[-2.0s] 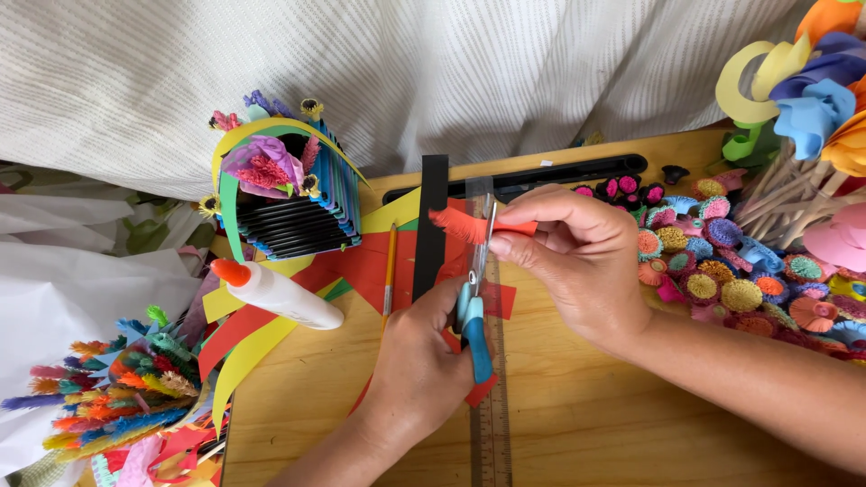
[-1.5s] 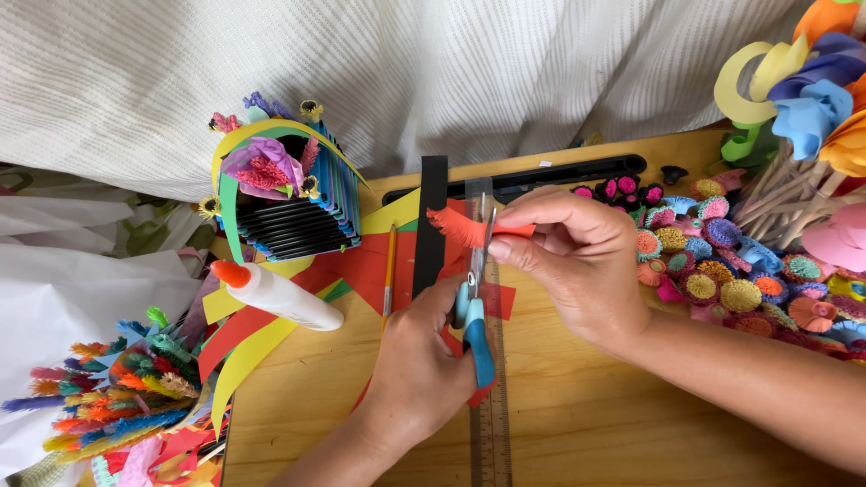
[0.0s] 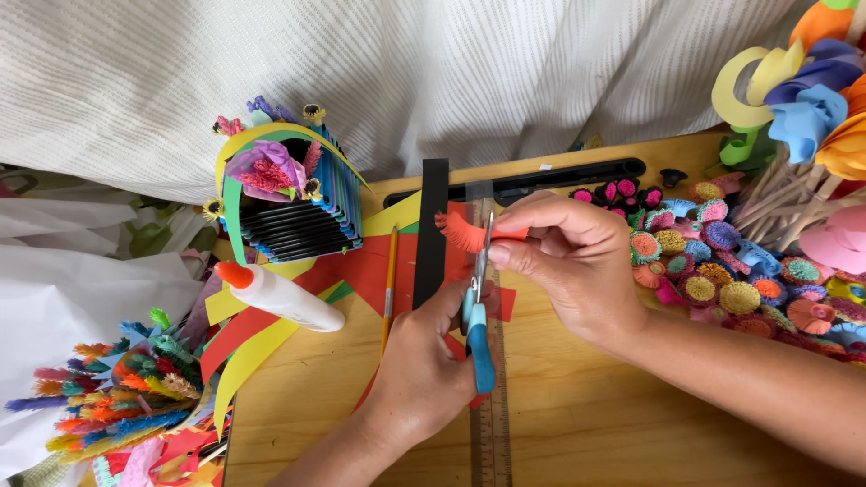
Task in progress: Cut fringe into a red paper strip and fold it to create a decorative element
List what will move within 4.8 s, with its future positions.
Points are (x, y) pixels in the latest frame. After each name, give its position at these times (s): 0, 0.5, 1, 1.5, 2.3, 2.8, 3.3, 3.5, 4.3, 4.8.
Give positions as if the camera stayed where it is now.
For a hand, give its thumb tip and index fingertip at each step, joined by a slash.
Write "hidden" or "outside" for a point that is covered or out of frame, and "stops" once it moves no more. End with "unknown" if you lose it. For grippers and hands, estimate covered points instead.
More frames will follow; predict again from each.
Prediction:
left hand: (490, 338)/(490, 325) (494, 333)/(503, 306) (484, 333)/(494, 321) (476, 329)/(472, 329) (482, 334)/(493, 317) (478, 325)/(463, 337) (481, 331)/(468, 334) (491, 338)/(499, 310) (491, 340)/(492, 321) (492, 335)/(501, 297)

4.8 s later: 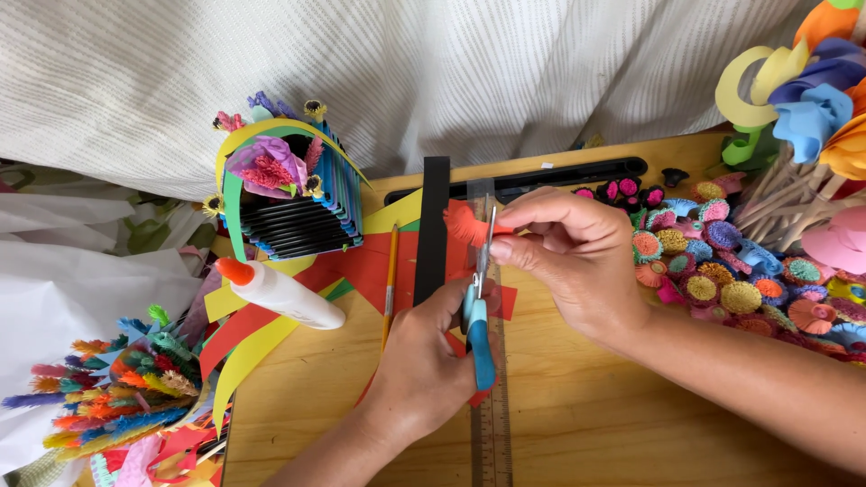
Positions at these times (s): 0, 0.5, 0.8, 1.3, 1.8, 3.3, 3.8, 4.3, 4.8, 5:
left hand: (495, 333)/(503, 296) (491, 331)/(502, 301) (491, 336)/(501, 302) (494, 335)/(503, 304) (481, 348)/(505, 318) (473, 324)/(465, 331) (481, 327)/(470, 334) (494, 337)/(483, 333) (480, 329)/(491, 311) (472, 331)/(482, 322)
right hand: (493, 250)/(503, 226) (493, 249)/(503, 224) (493, 250)/(503, 226) (493, 251)/(500, 227) (493, 250)/(500, 226) (496, 245)/(503, 222) (491, 250)/(501, 225) (492, 247)/(505, 225) (505, 230)/(499, 206) (504, 228)/(495, 222)

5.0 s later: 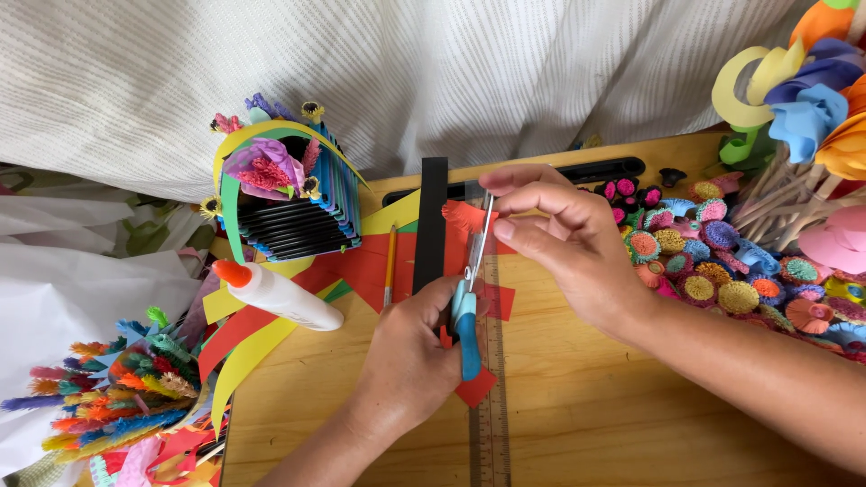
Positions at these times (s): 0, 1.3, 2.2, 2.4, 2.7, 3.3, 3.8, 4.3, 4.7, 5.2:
left hand: (470, 331)/(480, 322) (474, 329)/(456, 333) (465, 330)/(463, 332) (464, 331)/(466, 332) (464, 329)/(462, 334) (475, 331)/(463, 334) (467, 334)/(457, 337) (474, 329)/(460, 330) (466, 330)/(460, 335) (461, 342)/(470, 333)

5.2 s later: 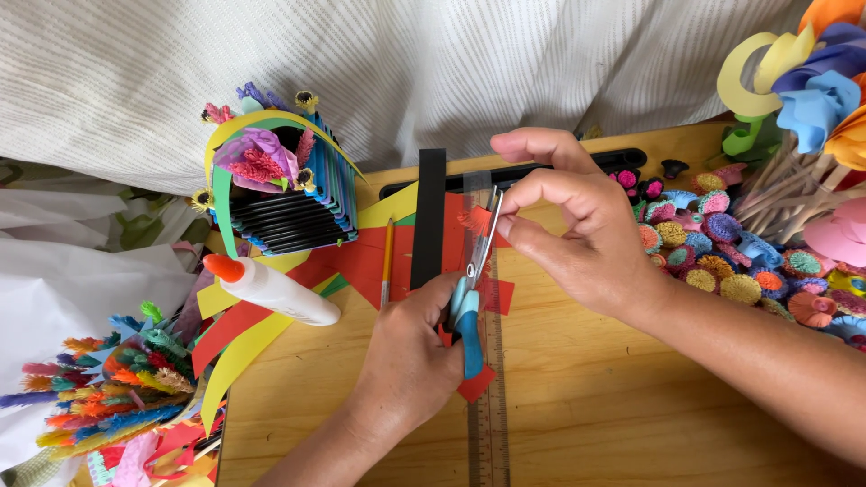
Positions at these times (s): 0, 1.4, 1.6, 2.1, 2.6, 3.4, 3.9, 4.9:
blue-handled scissors: (471, 280) (471, 279) (471, 280) (471, 279) (467, 277) (466, 278) (453, 277) (513, 393)
fringed red paper strip: (478, 219) (478, 221) (479, 222) (479, 219) (478, 217) (480, 218) (485, 203) (466, 279)
left hand: (458, 337)/(468, 328) (468, 330)/(475, 320) (460, 333)/(464, 330) (479, 322)/(473, 317) (465, 323)/(480, 311) (454, 329)/(455, 331) (462, 341)/(441, 330) (476, 377)/(481, 376)
right hand: (497, 219)/(503, 226) (494, 221)/(495, 220) (497, 219)/(499, 225) (496, 217)/(499, 219) (497, 217)/(497, 221) (496, 218)/(500, 226) (506, 204)/(504, 204) (483, 236)/(482, 238)

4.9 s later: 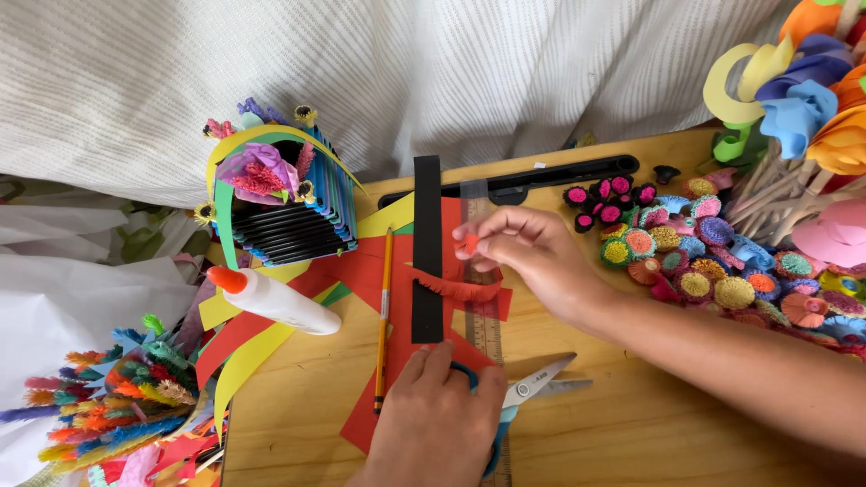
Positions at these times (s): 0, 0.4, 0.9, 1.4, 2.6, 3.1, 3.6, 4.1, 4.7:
fringed red paper strip: (463, 287) (458, 286) (489, 289) (459, 286) (470, 274) (457, 257) (458, 292) (463, 315) (461, 313)
left hand: (475, 384)/(480, 383) (472, 432)/(480, 374) (495, 448)/(479, 389) (447, 281)/(440, 267) (436, 277)/(418, 248) (439, 275)/(413, 247) (452, 291)/(433, 272) (444, 283)/(444, 294) (445, 280)/(446, 295)
right hand: (479, 245)/(478, 247) (478, 245)/(462, 233) (484, 229)/(480, 204) (469, 286)/(445, 275) (452, 301)/(443, 277) (471, 269)/(467, 251) (454, 301)/(451, 283) (461, 288)/(461, 277) (469, 268)/(462, 271)

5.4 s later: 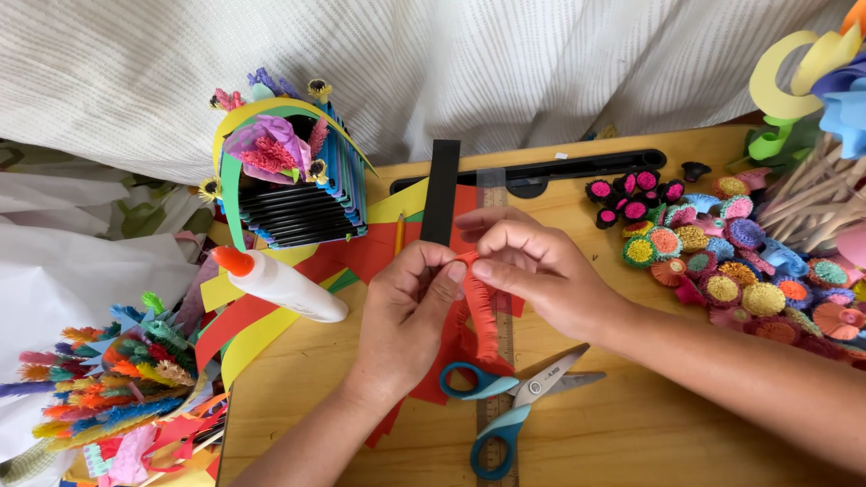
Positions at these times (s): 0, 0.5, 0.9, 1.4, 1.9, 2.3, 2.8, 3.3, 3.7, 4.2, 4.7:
fringed red paper strip: (482, 300) (476, 301) (481, 306) (494, 265) (502, 240) (508, 236) (502, 238) stops
left hand: (460, 263)/(466, 274) (460, 263)/(467, 278) (468, 266)/(472, 278) (478, 232)/(482, 246) (489, 205)/(495, 217) (493, 214)/(499, 228) (487, 215)/(492, 234) stops
right hand: (478, 268)/(480, 274) (485, 258)/(494, 279) (487, 258)/(484, 255) (504, 229)/(504, 236) (515, 203)/(519, 218) (515, 202)/(516, 216) (503, 220)/(511, 224) (509, 221)/(513, 230) (517, 200)/(517, 226) (517, 196)/(517, 226) (510, 202)/(510, 232)

